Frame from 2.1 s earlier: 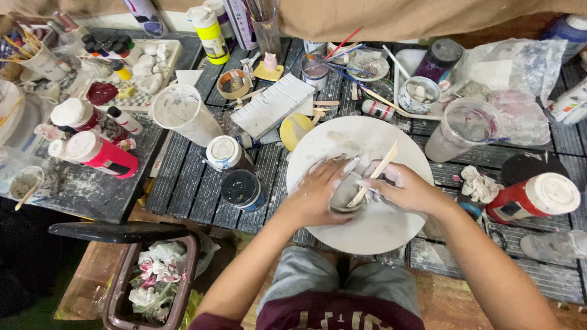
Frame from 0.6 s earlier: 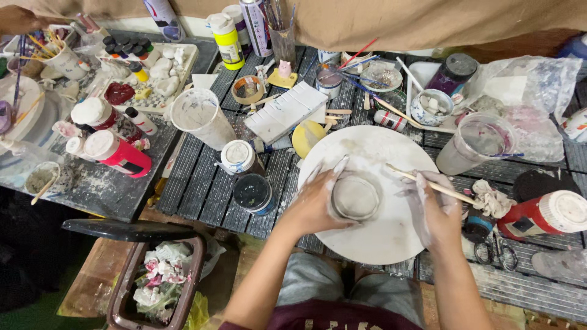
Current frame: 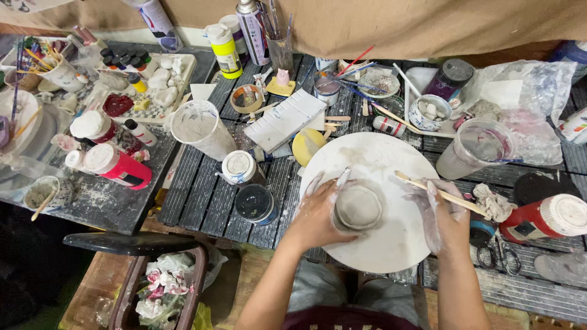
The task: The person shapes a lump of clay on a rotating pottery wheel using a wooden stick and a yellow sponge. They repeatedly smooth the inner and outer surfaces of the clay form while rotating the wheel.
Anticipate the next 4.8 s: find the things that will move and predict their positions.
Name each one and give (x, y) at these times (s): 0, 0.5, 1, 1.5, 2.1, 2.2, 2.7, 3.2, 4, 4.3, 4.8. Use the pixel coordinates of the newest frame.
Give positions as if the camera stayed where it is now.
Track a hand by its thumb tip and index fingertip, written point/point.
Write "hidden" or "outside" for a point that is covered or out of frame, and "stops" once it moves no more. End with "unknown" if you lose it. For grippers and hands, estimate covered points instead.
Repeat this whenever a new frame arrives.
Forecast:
wooden sculpting stick: (442, 193) (405, 219) (430, 198) (403, 209) (385, 214) (383, 214) (391, 211) (382, 221) (379, 217) (471, 210) (447, 207)
left hand: (361, 240)/(347, 168) (361, 240)/(335, 182) (344, 211)/(330, 176) (335, 210)/(334, 172) (334, 204)/(321, 169) (336, 202)/(320, 168) (337, 204)/(324, 170) (335, 208)/(321, 169) (331, 215)/(321, 170) (327, 210)/(323, 169) (318, 190)/(312, 168)
right hand: (431, 189)/(426, 183) (397, 218)/(390, 206) (426, 190)/(408, 173) (392, 204)/(391, 194) (373, 213)/(377, 206) (372, 215)/(375, 207) (378, 209)/(379, 205) (365, 216)/(370, 210) (366, 217)/(369, 213) (444, 196)/(447, 193) (443, 206)/(446, 202)

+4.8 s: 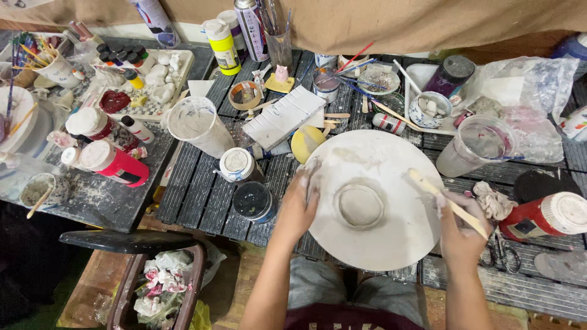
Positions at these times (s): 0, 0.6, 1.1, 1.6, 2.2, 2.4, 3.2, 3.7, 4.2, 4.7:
wooden sculpting stick: (448, 203) (455, 210) (418, 222) (464, 229) (448, 211) (442, 213) (435, 219) (448, 207) (424, 207) (421, 195)
small grey clay bowl: (360, 204) (362, 205) (363, 205) (363, 205) (363, 205) (363, 205) (363, 205) (364, 205) (370, 210) (372, 211)
left hand: (317, 188)/(311, 165) (343, 209)/(341, 182) (388, 217)/(372, 182) (326, 194)/(327, 187) (319, 182)/(322, 172) (324, 181)/(325, 172) (331, 180)/(330, 163) (354, 189)/(354, 167) (349, 205)/(336, 167) (350, 209)/(337, 167)
right hand: (444, 202)/(447, 198) (461, 203)/(456, 208) (426, 216)/(421, 223) (465, 225)/(463, 230) (444, 207)/(448, 210) (439, 210)/(442, 214) (432, 214)/(437, 218) (443, 206)/(445, 202) (414, 203)/(404, 196) (414, 195)/(404, 185)

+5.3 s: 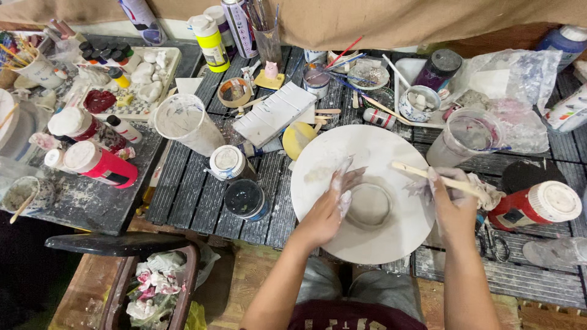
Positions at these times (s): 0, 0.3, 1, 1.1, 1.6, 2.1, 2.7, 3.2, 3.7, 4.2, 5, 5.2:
wooden sculpting stick: (440, 180) (459, 184) (404, 204) (403, 204) (394, 216) (393, 218) (399, 224) (405, 212) (392, 208) (386, 213) (384, 211) (387, 203)
small grey clay bowl: (369, 204) (371, 203) (375, 201) (374, 201) (374, 199) (374, 201) (374, 201) (373, 202) (367, 205) (364, 206) (356, 202) (356, 202)
left hand: (352, 193)/(349, 158) (343, 215)/(337, 180) (358, 221)/(357, 176) (359, 223)/(356, 178) (356, 238)/(340, 191) (357, 242)/(336, 191) (354, 241)/(335, 190) (343, 233)/(333, 189) (324, 223)/(328, 193) (331, 230)/(329, 194) (328, 225)/(325, 194) (345, 249)/(319, 195)
right hand: (434, 175)/(435, 174) (455, 183)/(457, 185) (397, 197)/(396, 203) (395, 198)/(394, 203) (387, 209)/(389, 211) (387, 211)/(385, 210) (390, 216)/(388, 215) (397, 210)/(396, 209) (388, 204)/(386, 207) (380, 209)/(378, 210) (379, 207)/(377, 209) (380, 202)/(379, 201)

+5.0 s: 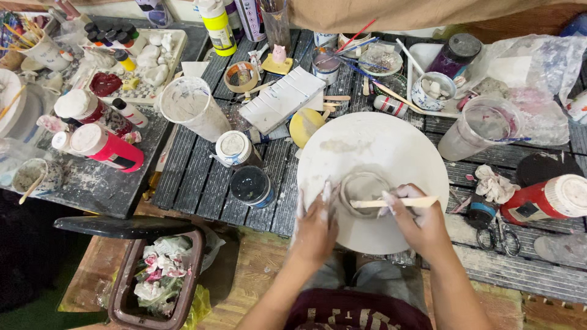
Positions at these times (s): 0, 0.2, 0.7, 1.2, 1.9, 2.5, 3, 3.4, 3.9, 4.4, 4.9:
wooden sculpting stick: (393, 203) (397, 195) (388, 197) (389, 192) (388, 189) (422, 222) (397, 246) (448, 223) (397, 242) (404, 246) (406, 245)
left hand: (335, 216)/(333, 185) (352, 240)/(327, 185) (358, 222)/(332, 171) (353, 218)/(336, 166) (358, 221)/(341, 168) (355, 237)/(336, 168) (354, 241)/(361, 203) (357, 242)/(365, 205) (358, 242)/(367, 204) stops
right hand: (389, 199)/(386, 200) (390, 194)/(389, 193) (380, 197)/(378, 197) (389, 194)/(383, 191) (389, 190)/(383, 191) (414, 225)/(415, 220) (393, 250)/(392, 243) (442, 225)/(446, 221) (393, 246)/(394, 241) (396, 250)/(398, 244) (404, 247)/(405, 244)

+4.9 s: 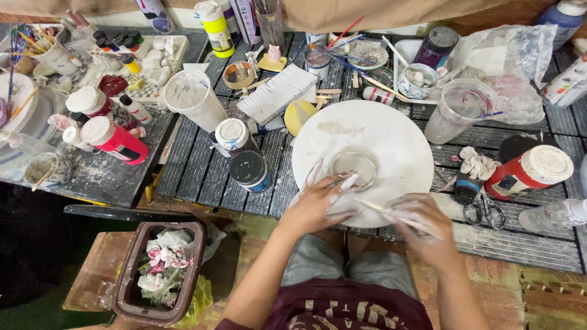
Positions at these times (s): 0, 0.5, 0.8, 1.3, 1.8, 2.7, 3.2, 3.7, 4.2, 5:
wooden sculpting stick: (393, 215) (391, 209) (406, 205) (406, 193) (418, 182) (404, 192) (410, 164) (400, 148) stops
round yellow sponge: (299, 116) (299, 116) (299, 116) (299, 116) (299, 116) (299, 116) (299, 116) (299, 116) (299, 116) (312, 107)
left hand: (352, 216)/(356, 178) (352, 216)/(355, 176) (348, 216)/(353, 172) (357, 219)/(363, 175) (343, 225)/(364, 190) (359, 197)/(331, 136) (360, 193)/(331, 142) (357, 191)/(326, 133) (357, 191)/(328, 133) (311, 173)/(276, 139)
right hand: (391, 217)/(391, 213) (387, 210)/(385, 209) (406, 208)/(405, 201) (410, 199)/(406, 189) (415, 191)/(412, 182) (402, 190)/(399, 193) (409, 173)/(408, 161) (397, 188)/(407, 152) (368, 136)/(365, 114) (329, 90)/(325, 86)

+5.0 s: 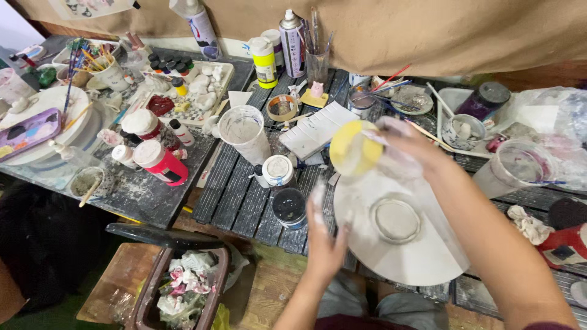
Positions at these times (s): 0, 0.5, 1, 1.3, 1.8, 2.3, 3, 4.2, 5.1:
round yellow sponge: (355, 148) (419, 231) (432, 255) (429, 278) (408, 263) (415, 255) (418, 255) (406, 260) (463, 238)
left hand: (353, 219)/(321, 181) (406, 258)/(397, 216) (413, 252)/(407, 224) (409, 269)/(410, 235) (383, 211)/(381, 180) (392, 226)/(385, 184) (393, 214)/(386, 181) (392, 216)/(384, 186) (390, 214)/(384, 186)
right hand: (374, 135)/(370, 129) (431, 245)/(425, 206) (435, 281)/(447, 260) (437, 273)/(450, 270) (419, 278)/(413, 258) (415, 270)/(417, 256) (412, 265)/(410, 249) (407, 270)/(408, 253) (461, 251)/(466, 229)

